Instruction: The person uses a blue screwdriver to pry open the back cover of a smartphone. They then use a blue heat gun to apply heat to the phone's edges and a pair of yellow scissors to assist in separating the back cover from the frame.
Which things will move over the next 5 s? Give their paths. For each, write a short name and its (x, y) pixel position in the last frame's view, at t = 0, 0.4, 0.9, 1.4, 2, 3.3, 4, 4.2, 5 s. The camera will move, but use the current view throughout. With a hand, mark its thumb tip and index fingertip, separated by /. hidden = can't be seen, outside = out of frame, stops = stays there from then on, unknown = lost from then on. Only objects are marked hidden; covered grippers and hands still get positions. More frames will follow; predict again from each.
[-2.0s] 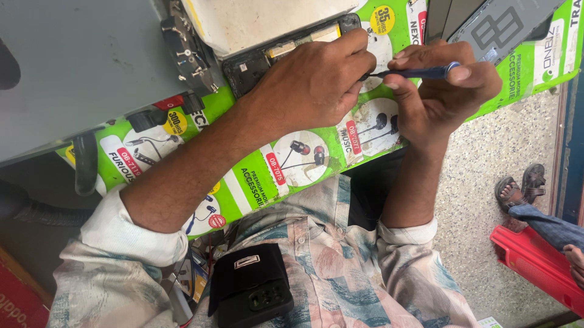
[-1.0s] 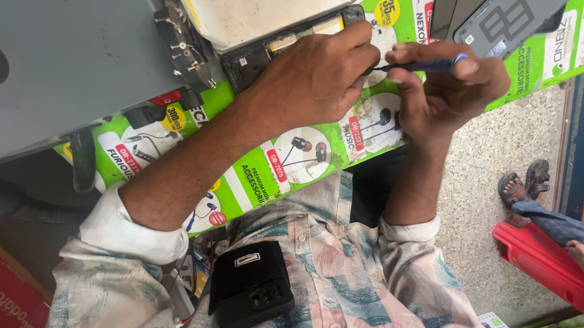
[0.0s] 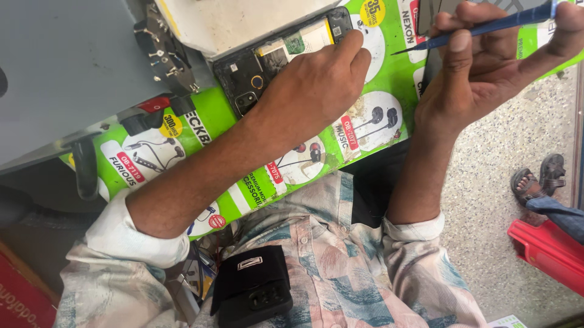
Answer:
blue screwdriver: (479, 29) (475, 33) (489, 32) (502, 28) (406, 17) stops
black smartphone with exposed battery: (281, 56) (286, 58) (286, 55) (241, 63) (298, 54) outside (307, 49) (298, 44) (287, 48)
left hand: (347, 69)/(344, 66) (353, 68)/(353, 55) (357, 65)/(358, 41) (383, 11)/outside (315, 106)/(318, 42) (368, 137)/(347, 121) (335, 69)/(282, 7) (328, 72)/(264, 12) (333, 91)/outside
right hand: (454, 32)/(558, 27) (444, 36)/(559, 17) (451, 22)/(559, 5) (465, 18)/outside (416, 26)/outside (461, 63)/(475, 80) (337, 161)/(340, 168) (342, 157)/(361, 107) (317, 176)/(328, 108)

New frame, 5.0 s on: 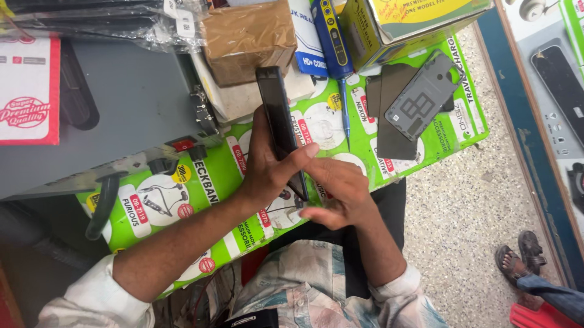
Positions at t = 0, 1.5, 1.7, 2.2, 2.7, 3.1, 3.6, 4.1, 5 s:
black smartphone with exposed battery: (282, 132) (300, 151) (300, 151) (301, 145) (300, 146) (292, 68) (280, 63) (284, 69) (297, 77)
blue and yellow handheld electric tool: (332, 38) (332, 38) (332, 38) (332, 38) (378, 38) (383, 132) (320, 169) stops
grey phone back cover: (422, 95) (399, 98) (398, 99) (403, 106) stops
left hand: (308, 151)/(288, 103) (276, 184)/(342, 133) (286, 167)/(341, 128) (319, 148)/(326, 127) (311, 150)/(324, 124) (294, 58)/(311, 32) (238, 40)/(311, 21) (255, 55)/(316, 35) (282, 73)/(324, 38)
right hand: (304, 208)/(306, 162) (389, 184)/(391, 144) (381, 186)/(386, 141) (331, 76)/(359, 32) (365, 57)/(367, 65) (367, 156)/(360, 120) (329, 174)/(306, 156) (321, 180)/(305, 160) (317, 179)/(303, 156)

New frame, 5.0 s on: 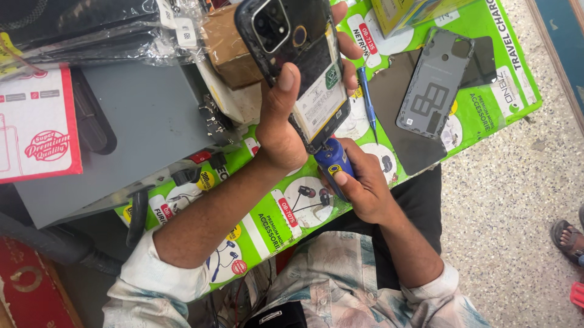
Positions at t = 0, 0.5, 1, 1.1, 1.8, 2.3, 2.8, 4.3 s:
black smartphone with exposed battery: (306, 71) (297, 66) (295, 62) (294, 61) (293, 61) (302, 53) (323, 135) (337, 141)
blue and yellow handheld electric tool: (336, 167) (336, 166) (336, 166) (336, 166) (337, 167) (372, 161) (415, 168) (337, 102)
left hand: (285, 74)/(334, 22) (273, 64)/(332, 21) (264, 52)/(328, 18) (262, 51)/(328, 16) (251, 42)/(325, 10) (278, 29)/(342, 4) (336, 134)/(313, 116) (360, 106)/(361, 86)
right hand: (336, 175)/(321, 149) (339, 173)/(321, 150) (341, 171)/(324, 153) (339, 171)/(323, 153) (343, 170)/(323, 153) (394, 161)/(359, 138) (454, 162)/(408, 143) outside

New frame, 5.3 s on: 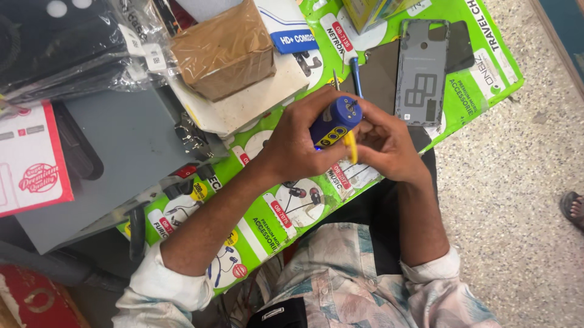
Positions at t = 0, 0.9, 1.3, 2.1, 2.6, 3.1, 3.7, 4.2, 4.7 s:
blue and yellow handheld electric tool: (334, 124) (319, 102) (324, 110) (327, 108) (332, 108) (323, 109) (334, 122) stops
yellow-handled scissors: (349, 137) (356, 134) (358, 134) (358, 132) (364, 128) (363, 137) (368, 134) (362, 128) (391, 109)
left hand: (346, 141)/(360, 101) (308, 106)/(343, 55) (303, 110)/(350, 64) (320, 125)/(335, 64) (340, 126)/(331, 56) (335, 126)/(334, 77) (352, 137)/(343, 90) (356, 130)/(342, 95) (353, 125)/(343, 96)
right hand: (349, 148)/(344, 101) (338, 152)/(344, 116) (341, 145)/(348, 110) (340, 142)/(356, 107) (350, 133)/(361, 106) (346, 146)/(351, 115) (352, 142)/(366, 111) (350, 129)/(365, 102) (374, 109)/(389, 86)

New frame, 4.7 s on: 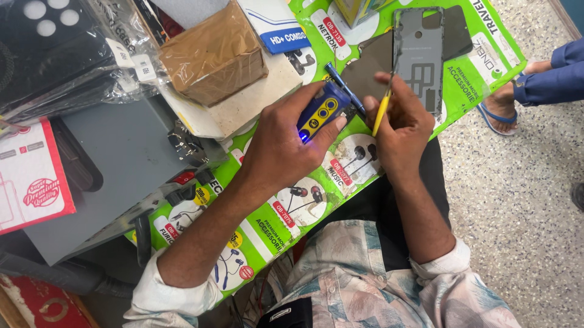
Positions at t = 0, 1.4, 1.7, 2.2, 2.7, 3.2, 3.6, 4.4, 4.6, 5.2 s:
black smartphone with exposed battery: (310, 149) (310, 149) (318, 126) (319, 112) (220, 99) (206, 103) (210, 104) (207, 104) (207, 103) (210, 97)
blue and yellow handheld electric tool: (322, 113) (345, 112) (403, 98) (401, 106) (330, 163) (304, 169) (305, 166) (303, 166) (312, 160) (309, 162)
yellow-handled scissors: (385, 100) (348, 82) stops
left hand: (341, 119)/(330, 91) (339, 119)/(320, 80) (333, 154)/(300, 118) (321, 132)/(302, 121) (215, 103)/(242, 71) (149, 105)/(224, 73) (162, 112)/(239, 68) (149, 104)/(230, 79) (146, 102)/(228, 76) (149, 101)/(226, 73)
right hand: (366, 102)/(380, 77) (324, 153)/(334, 109) (427, 98)/(386, 87) (428, 104)/(391, 91) (334, 168)/(312, 142) (305, 183)/(295, 151) (301, 174)/(293, 146) (299, 178)/(296, 141) (308, 166)/(302, 143) (306, 173)/(299, 144)

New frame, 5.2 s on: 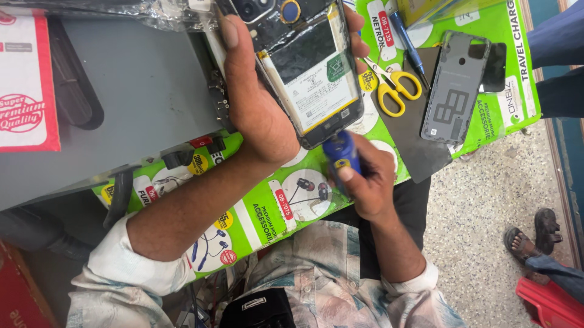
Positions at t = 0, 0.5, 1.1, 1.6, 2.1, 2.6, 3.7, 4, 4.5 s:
black smartphone with exposed battery: (304, 59) (299, 60) (302, 62) (309, 67) (308, 72) (300, 66) stops
blue and yellow handheld electric tool: (343, 162) (340, 160) (344, 159) (344, 164) (349, 169) (373, 160) (347, 162) (344, 161) (343, 159)
left hand: (216, 33)/(324, 35) (219, 36)/(321, 38) (222, 36)/(323, 39) (241, 27)/(329, 29) (246, 28)/(320, 33) (241, 29)/(315, 33) stops
right hand: (341, 174)/(333, 138) (337, 170)/(333, 135) (343, 166)/(337, 134) (343, 171)/(333, 139) (354, 176)/(335, 156) (395, 161)/(359, 136) (348, 168)/(332, 148) (345, 166)/(332, 140) (344, 165)/(335, 138)

